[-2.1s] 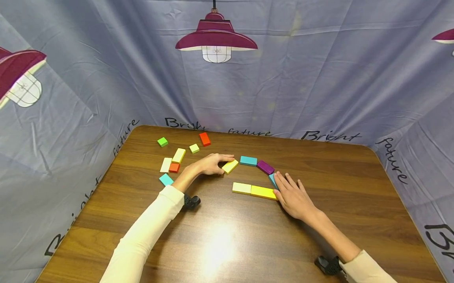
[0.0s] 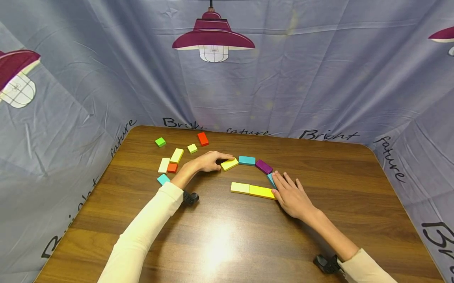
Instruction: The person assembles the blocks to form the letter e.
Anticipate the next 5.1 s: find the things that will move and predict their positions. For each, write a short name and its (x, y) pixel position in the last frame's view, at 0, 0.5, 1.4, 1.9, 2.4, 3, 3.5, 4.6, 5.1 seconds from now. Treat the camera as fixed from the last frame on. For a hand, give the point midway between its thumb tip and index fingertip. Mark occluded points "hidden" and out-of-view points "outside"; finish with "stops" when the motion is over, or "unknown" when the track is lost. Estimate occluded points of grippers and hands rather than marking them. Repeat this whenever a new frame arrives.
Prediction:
yellow rectangular block: (177, 156) (177, 156) (177, 156) (181, 155) (210, 171) (219, 179) stops
left hand: (231, 163) (206, 154) (179, 154) (185, 154) (213, 171) (223, 179) (223, 179) (224, 178) (200, 148)

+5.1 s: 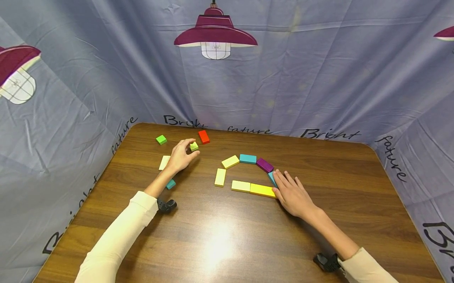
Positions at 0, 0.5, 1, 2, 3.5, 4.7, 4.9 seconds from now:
small yellow square block: (194, 146) (193, 146) (217, 154) (230, 179) (228, 182) stops
left hand: (201, 146) (196, 146) (219, 154) (233, 180) (231, 183) (226, 181) (226, 181)

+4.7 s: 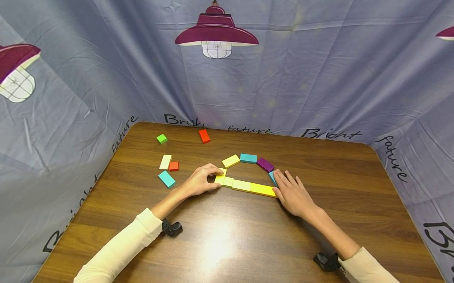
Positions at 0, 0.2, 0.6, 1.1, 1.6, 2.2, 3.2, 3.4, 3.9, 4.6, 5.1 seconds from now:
cream rectangular block: (165, 162) (165, 162) (165, 162) (165, 162) (165, 162) (165, 163) (163, 158) (168, 155) (194, 166) (218, 194) (218, 195)
left hand: (226, 180) (226, 180) (222, 176) (177, 159) (164, 163) (167, 162) (165, 159) (169, 156) (196, 168) (220, 195) (221, 197)

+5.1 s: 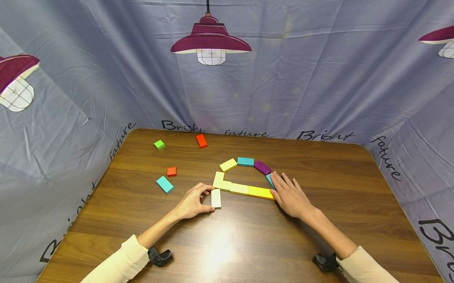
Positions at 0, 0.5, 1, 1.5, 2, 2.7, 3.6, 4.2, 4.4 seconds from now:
turquoise rectangular block: (165, 185) (165, 185) (165, 185) (165, 185) (165, 185) (165, 184) (188, 196) (219, 221) (221, 220)
left hand: (219, 200) (219, 200) (218, 200) (219, 200) (199, 186) (167, 185) (190, 198) (221, 223) (224, 222)

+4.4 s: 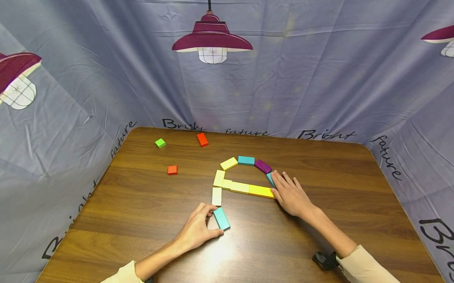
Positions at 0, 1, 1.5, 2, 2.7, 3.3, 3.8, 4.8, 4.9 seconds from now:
left hand: (225, 221) (224, 220) (225, 221) (225, 221) (225, 222) (226, 221) (214, 194) (204, 142) (204, 141)

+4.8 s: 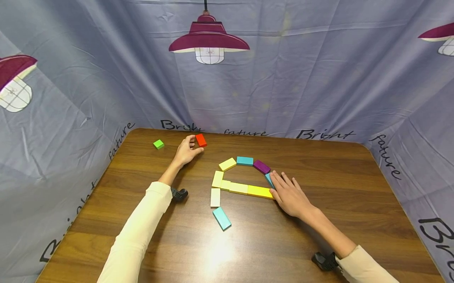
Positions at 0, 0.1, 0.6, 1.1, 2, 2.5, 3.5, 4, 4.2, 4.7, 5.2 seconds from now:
red rectangular block: (201, 140) (201, 140) (201, 140) (202, 141) (207, 147) (209, 153) (234, 203) (237, 223) (237, 226) (238, 229) (240, 232)
left hand: (203, 142) (203, 141) (202, 140) (203, 141) (206, 147) (209, 154) (234, 203) (238, 223) (238, 227) (238, 229) (240, 233)

